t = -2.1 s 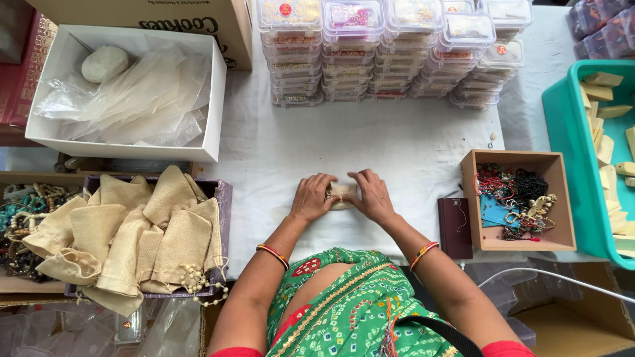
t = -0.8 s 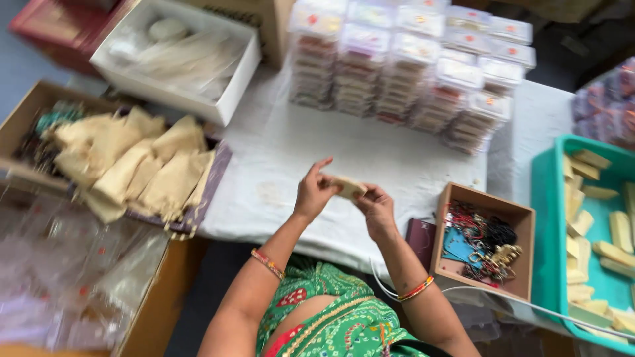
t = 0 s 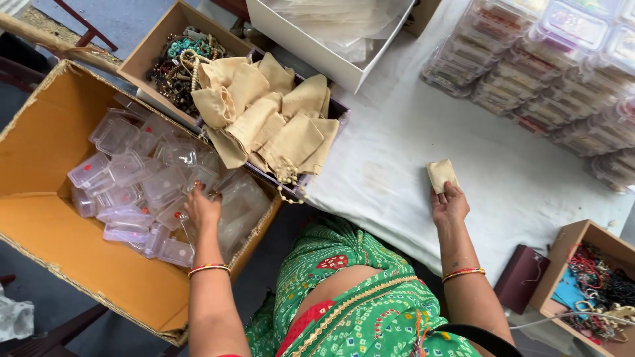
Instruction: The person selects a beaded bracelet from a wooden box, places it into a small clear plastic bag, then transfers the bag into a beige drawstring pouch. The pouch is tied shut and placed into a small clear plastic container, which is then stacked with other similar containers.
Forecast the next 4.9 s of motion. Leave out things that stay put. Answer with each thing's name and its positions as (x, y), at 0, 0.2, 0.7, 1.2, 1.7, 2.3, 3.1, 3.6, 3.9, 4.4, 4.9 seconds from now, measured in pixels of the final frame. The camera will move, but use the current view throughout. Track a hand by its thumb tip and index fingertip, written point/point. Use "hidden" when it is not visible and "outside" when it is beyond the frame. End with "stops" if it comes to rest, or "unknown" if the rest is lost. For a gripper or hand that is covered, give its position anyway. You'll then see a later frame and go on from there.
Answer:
beige drawstring pouch: (442, 176) (438, 175) (444, 180) (438, 177) (435, 174) (430, 186) (512, 204) (504, 193) (485, 202) (506, 176) (490, 187)
small clear plastic container: hidden hidden hidden hidden hidden hidden (468, 195) (458, 181) (452, 180) (459, 186) (462, 185)
left hand: (219, 192)/(197, 183) (221, 186)/(202, 173) (248, 189)/(240, 172) (252, 190)/(232, 173) (251, 193)/(235, 175) (245, 226)/(238, 200) (454, 204)/(472, 211) (440, 207)/(448, 161) (439, 193)/(425, 169) (443, 201)/(444, 167) (445, 205)/(453, 174)
right hand: (449, 182)/(451, 181) (448, 180)/(449, 180) (454, 185)/(455, 185) (447, 182)/(449, 182) (446, 180)/(446, 179) (442, 191)/(440, 189) (519, 213)/(520, 214) (512, 202)/(522, 209) (494, 203)/(507, 200) (517, 185)/(531, 179) (504, 187)/(503, 174)

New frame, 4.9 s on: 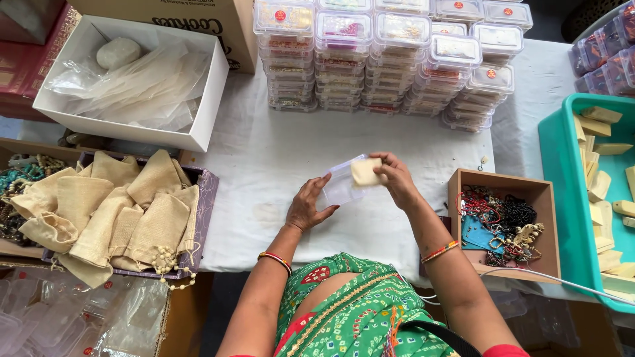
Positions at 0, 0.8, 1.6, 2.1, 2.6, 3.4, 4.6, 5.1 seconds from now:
beige drawstring pouch: (366, 173) (337, 191) hidden hidden hidden hidden hidden hidden
small clear plastic container: (342, 182) (339, 183) (338, 187) (349, 190) (374, 196) (498, 73) (491, 71) (491, 71)
left hand: (337, 206)/(329, 177) (326, 208)/(330, 185) (331, 201)/(329, 181) (351, 204)/(336, 185) (370, 200)/(364, 183) (325, 201)/(313, 175) (319, 194)/(307, 166) (318, 195)/(305, 169)
right hand: (376, 168)/(371, 156) (345, 190)/(350, 176) (355, 199)/(349, 186) (365, 197)/(366, 168) (387, 196)/(383, 182) (510, 90)/(519, 73) (505, 181)/(513, 166) (473, 213)/(480, 209)

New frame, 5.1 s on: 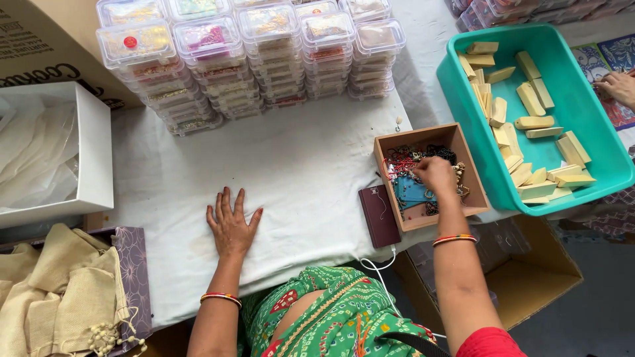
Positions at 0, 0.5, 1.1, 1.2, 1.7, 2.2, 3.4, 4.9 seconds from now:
dark beaded bracelet with red tassel: hidden hidden hidden hidden hidden hidden (342, 166) (285, 174)
cream beaded cord jewelry: (459, 176) (459, 176) (453, 170) (452, 162) (425, 144) (432, 169) stops
left hand: (262, 210)/(241, 189) (262, 209)/(242, 190) (265, 205)/(246, 187) (278, 198)/(261, 177) (291, 199)/(278, 176) (246, 225)/(233, 190) (319, 191)/(311, 162) (269, 200)/(258, 180)
right hand: (414, 174)/(419, 168) (500, 115)/(497, 118) (474, 154)/(476, 150) (482, 141)/(489, 136) (507, 98)/(514, 100) (462, 186)/(458, 183) (363, 157)/(358, 156) (310, 180)/(311, 168)

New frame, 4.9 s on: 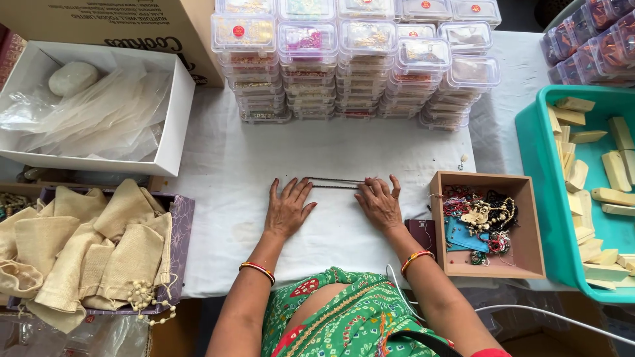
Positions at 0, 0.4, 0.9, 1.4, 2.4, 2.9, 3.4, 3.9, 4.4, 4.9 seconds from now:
dark beaded bracelet with red tassel: (335, 182) (334, 184) (333, 183) (333, 181) (311, 190) (320, 193) (330, 193) (329, 196) (322, 182) (322, 194)
left hand: (315, 203)/(309, 182) (316, 204)/(308, 182) (310, 196)/(300, 185) (312, 197)/(305, 182) (308, 188)/(304, 178) (316, 174)/(322, 171) (324, 191)/(333, 191) (324, 184)/(326, 190) (324, 188)/(325, 175) (327, 197)/(328, 197)
right hand: (357, 194)/(361, 182) (358, 194)/(362, 180) (368, 188)/(369, 180) (363, 189)/(368, 178) (318, 187)/(320, 185) (329, 198)/(334, 199) (338, 182)/(337, 179) (334, 197)/(330, 192) (330, 200)/(333, 196) (335, 195)/(331, 188)

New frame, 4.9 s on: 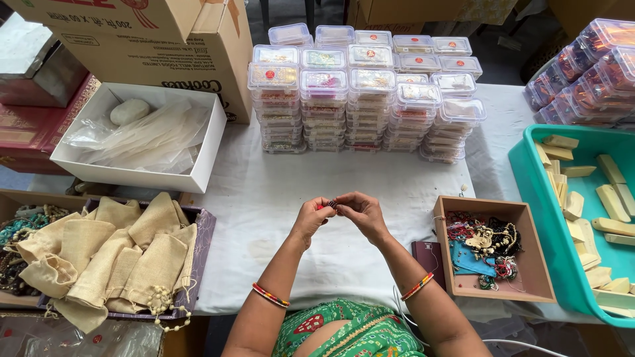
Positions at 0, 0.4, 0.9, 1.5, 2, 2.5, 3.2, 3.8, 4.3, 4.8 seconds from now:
dark beaded bracelet with red tassel: (329, 205) (332, 205) (324, 210) (309, 222) (330, 225) (329, 224) (330, 226) (370, 209) (343, 223) (351, 239)
left hand: (334, 208)/(334, 209) (328, 203)/(333, 209) (329, 210)/(324, 210) (309, 222)/(308, 221) (159, 109)/(141, 104) (147, 126)/(141, 114) (128, 107)/(122, 97) (312, 216)/(315, 221) (329, 211)/(325, 219) (333, 226)/(328, 205)
right hand: (341, 206)/(338, 200) (336, 208)/(337, 203) (333, 210)/(337, 206) (313, 223)/(305, 217) (334, 220)/(329, 216) (333, 220)/(330, 217) (334, 224)/(331, 219) (373, 205)/(373, 200) (351, 219)/(348, 213) (352, 238)/(348, 235)

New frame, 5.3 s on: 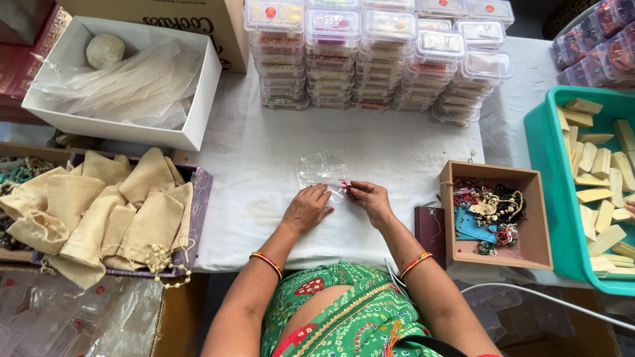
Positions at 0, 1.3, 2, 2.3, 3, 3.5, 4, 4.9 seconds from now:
dark beaded bracelet with red tassel: (349, 190) (341, 188) (338, 190) (344, 189) (367, 186) (382, 196) (350, 180) (350, 199)
small clear plastic bag: (321, 175) (318, 172) (319, 175) (325, 174) (345, 171) (357, 174) (346, 153) (359, 180)
left hand: (332, 207)/(327, 191) (330, 193)/(339, 176) (331, 177)/(335, 166) (335, 174)/(337, 167) (327, 184)/(335, 155) (340, 185)/(346, 173) (340, 176)/(344, 175) (355, 190)/(360, 188)
right hand: (353, 188)/(350, 183) (345, 182)/(348, 176) (336, 195)/(345, 163) (345, 182)/(345, 165) (364, 174)/(365, 164) (377, 165)/(379, 157) (382, 159)/(387, 139) (355, 157)/(361, 152)

